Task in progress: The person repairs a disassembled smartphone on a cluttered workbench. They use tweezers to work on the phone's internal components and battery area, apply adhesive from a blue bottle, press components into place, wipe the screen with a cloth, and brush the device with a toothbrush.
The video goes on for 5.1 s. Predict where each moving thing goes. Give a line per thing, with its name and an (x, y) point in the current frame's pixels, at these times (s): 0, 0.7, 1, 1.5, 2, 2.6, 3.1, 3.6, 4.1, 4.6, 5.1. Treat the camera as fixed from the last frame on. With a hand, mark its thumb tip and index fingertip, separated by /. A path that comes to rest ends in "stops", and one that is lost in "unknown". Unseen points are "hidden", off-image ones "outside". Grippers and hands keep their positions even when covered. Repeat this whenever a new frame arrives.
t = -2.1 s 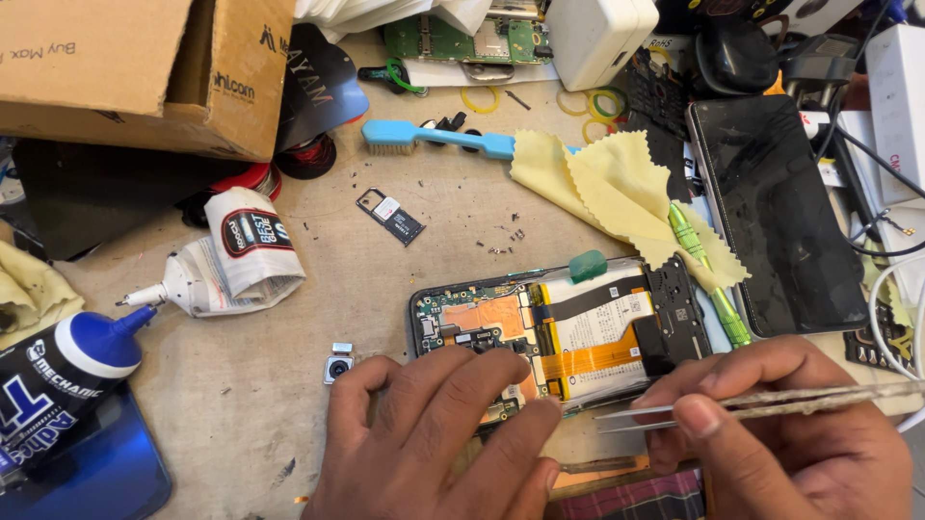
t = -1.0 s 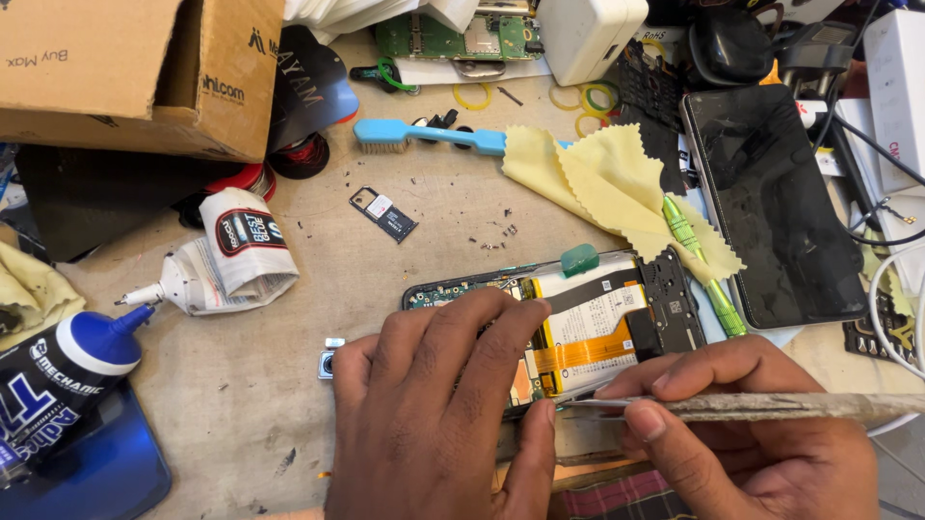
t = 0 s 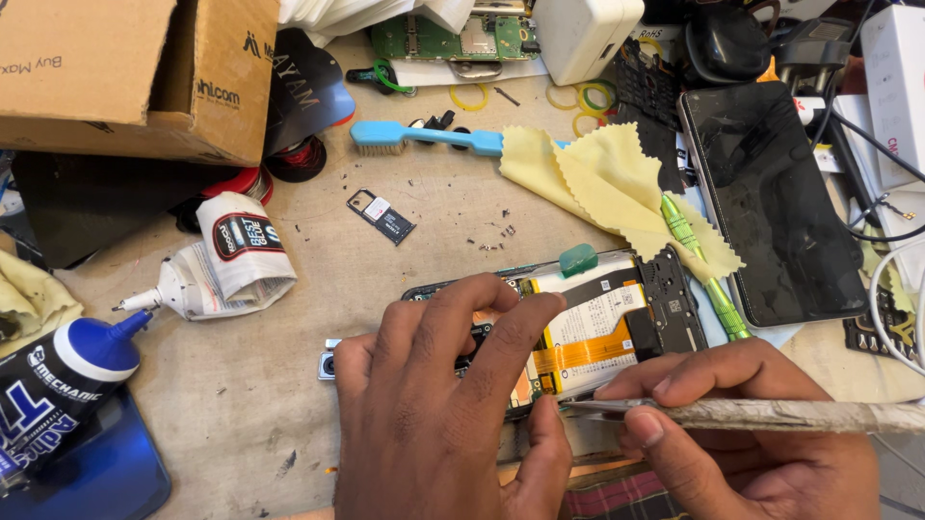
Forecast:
metal tweezers with wrapped handle: (744, 415) (748, 415) (749, 416) (751, 416) (773, 402) (864, 381) (594, 408) (594, 408) (594, 408) (594, 408) (809, 460)
left hand: (541, 425)/(545, 302) (541, 426)/(546, 303) (540, 424)/(545, 302) (539, 426)/(544, 304) (542, 427)/(538, 304) (540, 420)/(533, 302) (542, 420)/(530, 302) (540, 416)/(532, 301) (537, 415)/(530, 300) (536, 417)/(525, 296) (532, 414)/(529, 315)
right hand: (646, 414)/(672, 400) (643, 413)/(670, 400) (642, 414)/(668, 401) (642, 415)/(671, 403) (684, 406)/(704, 389) (766, 395)/(774, 356) (669, 453)/(626, 396) (660, 450)/(616, 389) (667, 455)/(617, 383) (690, 442)/(649, 386) outside/(793, 398)

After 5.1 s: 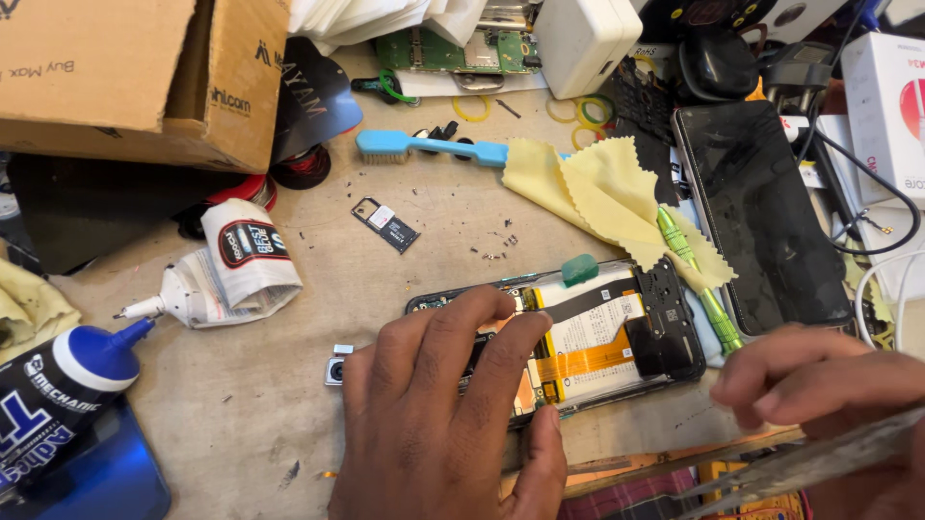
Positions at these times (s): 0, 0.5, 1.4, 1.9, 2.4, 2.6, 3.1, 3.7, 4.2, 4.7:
metal tweezers with wrapped handle: (809, 465) (735, 430) (726, 421) (726, 423) (726, 422) (727, 423) (727, 423) (729, 423) (740, 418) (725, 411)
right hand: outside/(786, 405) (683, 439)/(727, 420) (679, 432)/(727, 411) (681, 433)/(730, 412) (680, 433)/(729, 413) (678, 436)/(727, 415) (677, 437)/(729, 419) (678, 436)/(728, 415) (703, 427)/(744, 401) (683, 406)/(726, 394)

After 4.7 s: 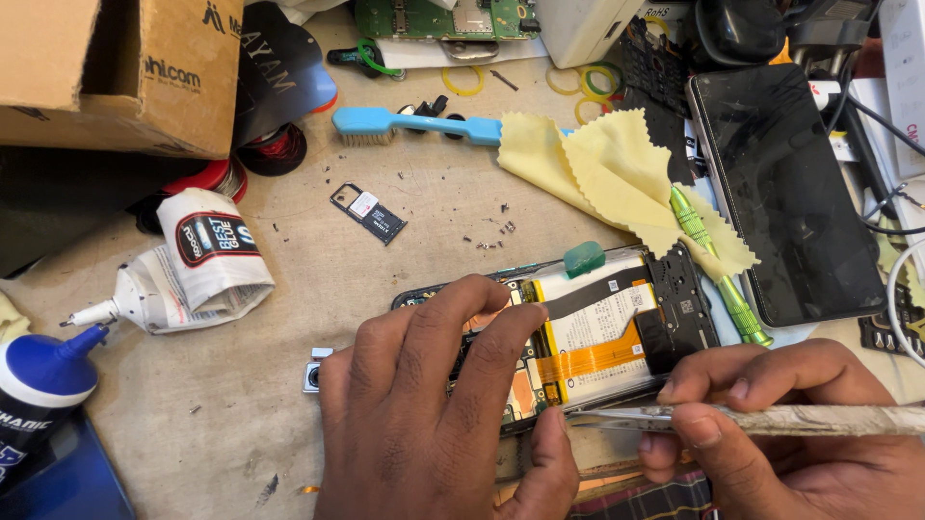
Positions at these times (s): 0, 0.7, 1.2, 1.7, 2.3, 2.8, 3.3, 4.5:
opened smartphone with exposed battery: (557, 340) (557, 341) (556, 342) (558, 340) (558, 341) (558, 341) (560, 339) (597, 298)
metal tweezers with wrapped handle: (752, 420) (752, 422) (750, 422) (754, 421) (762, 414) (761, 413) (773, 403) hidden
right hand: (699, 406)/(747, 393) (699, 410)/(745, 393) (696, 411)/(745, 393) (706, 408)/(751, 388) (711, 422)/(742, 395) (697, 418)/(731, 394) (741, 410)/(761, 382) (650, 439)/(615, 394)

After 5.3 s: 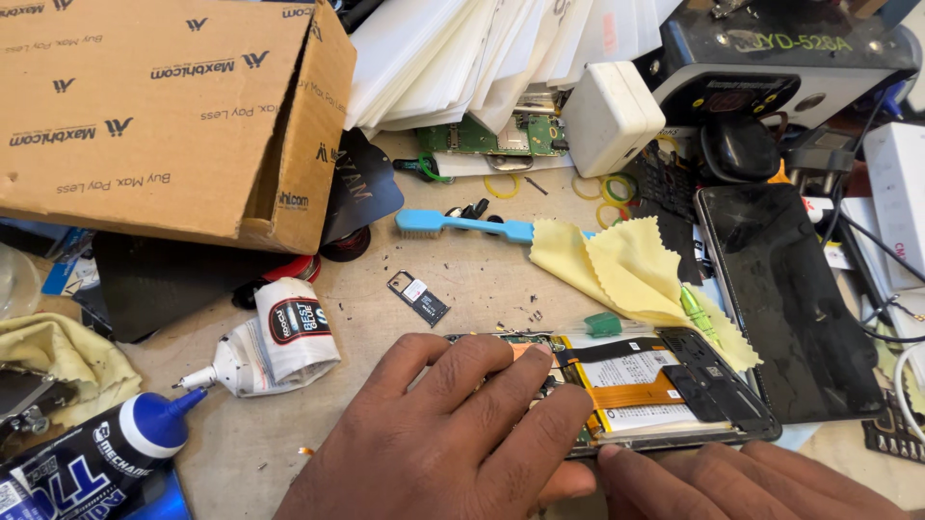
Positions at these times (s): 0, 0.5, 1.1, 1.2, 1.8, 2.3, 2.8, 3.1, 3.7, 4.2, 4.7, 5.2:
opened smartphone with exposed battery: (607, 393) (604, 393) (601, 392) (602, 392) (601, 391) (602, 381) (600, 372) (601, 360) (607, 355) stops
metal tweezers with wrapped handle: hidden hidden hidden hidden hidden (913, 480) (820, 492) (838, 486) (815, 480) (846, 458) stops
left hand: (590, 485)/(563, 400) (595, 489)/(563, 400) (592, 482)/(562, 402) (592, 480)/(561, 400) (585, 482)/(563, 401) (595, 464)/(573, 401) (601, 457)/(583, 386) (570, 457)/(597, 387) (573, 439)/(596, 377) (598, 423)/(600, 368) (578, 430)/(598, 365) (586, 423)/(598, 370)
right hand: (647, 518)/(630, 449) (686, 518)/(656, 467) (641, 496)/(617, 449) (653, 501)/(641, 454) (622, 476)/(634, 443) outside/(825, 458) (709, 457)/(709, 424) (709, 451)/(719, 429) (705, 447)/(719, 427) (707, 422)/(729, 397) (696, 413)/(716, 392) (713, 420)/(747, 406)

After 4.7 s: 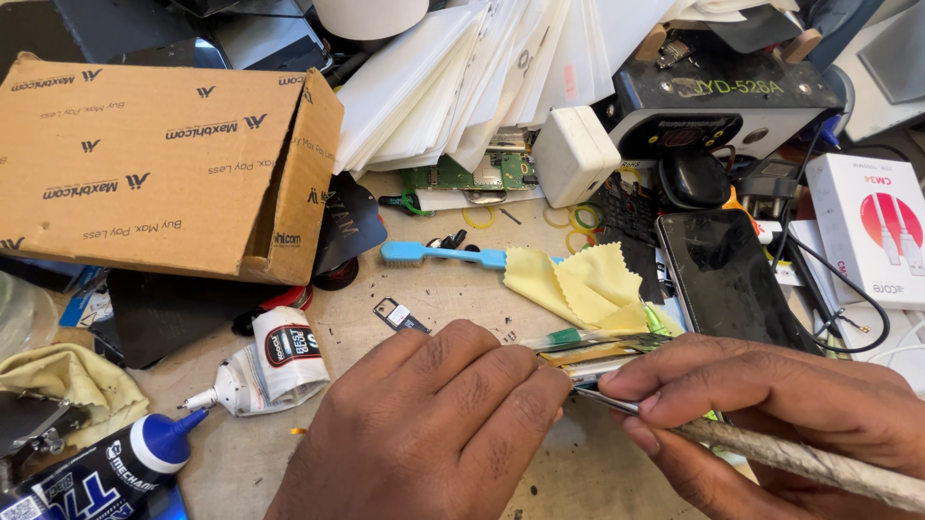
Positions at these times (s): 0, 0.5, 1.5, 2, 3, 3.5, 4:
opened smartphone with exposed battery: (564, 364) (561, 365) (551, 398) stops
metal tweezers with wrapped handle: (752, 445) (762, 448) (780, 487) (771, 514) outside (326, 449) (326, 449)
left hand: (532, 434)/(547, 375) (538, 426)/(546, 380) (534, 477)/(536, 429) (588, 518)/(578, 480) (256, 465)/(259, 416) outside/(539, 488) (519, 512)/(521, 409)
right hand: (641, 418)/(653, 398) (657, 424)/(680, 409) (693, 486)/(704, 465) outside/(714, 508) (329, 506)/(308, 439) outside (585, 496)/(594, 473)

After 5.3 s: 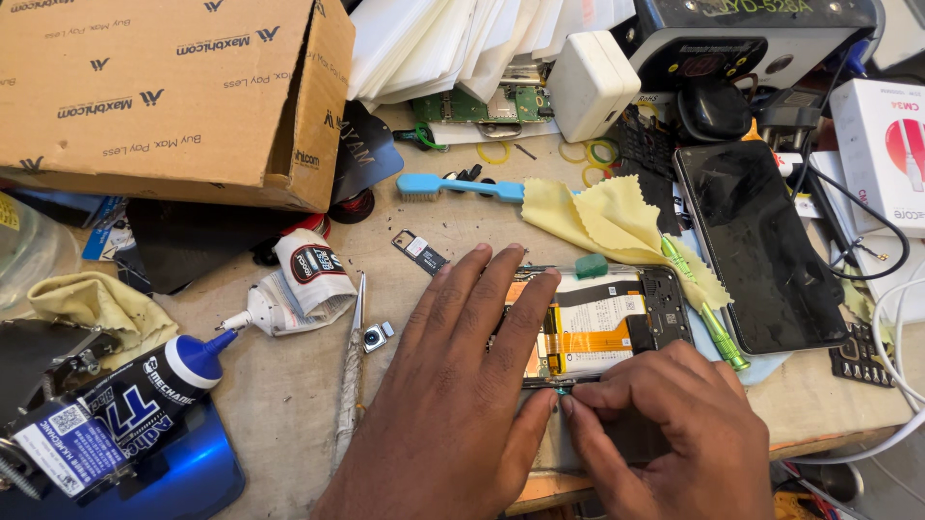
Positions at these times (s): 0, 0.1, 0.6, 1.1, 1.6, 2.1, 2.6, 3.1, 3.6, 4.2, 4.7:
opened smartphone with exposed battery: (561, 326) (562, 326) (560, 325) (559, 325) (562, 328) (562, 328) (563, 328) (570, 309) (585, 264) (572, 239) (571, 234)
left hand: (549, 402)/(541, 276) (550, 401)/(543, 274) (553, 397)/(544, 272) (553, 398)/(541, 267) (554, 385)/(542, 274) (549, 386)/(542, 274) (553, 392)/(546, 270) (569, 366)/(553, 235) (575, 288)/(583, 242) (575, 247)/(575, 214) (570, 240)/(570, 212)
right hand: (576, 411)/(591, 400) (576, 411)/(593, 401) (582, 407)/(602, 395) (598, 411)/(608, 374) (594, 424)/(604, 390) (593, 413)/(602, 388) (593, 404)/(604, 376) (617, 361)/(609, 287) (621, 298)/(621, 247) (614, 267)/(605, 223) (617, 262)/(604, 221)

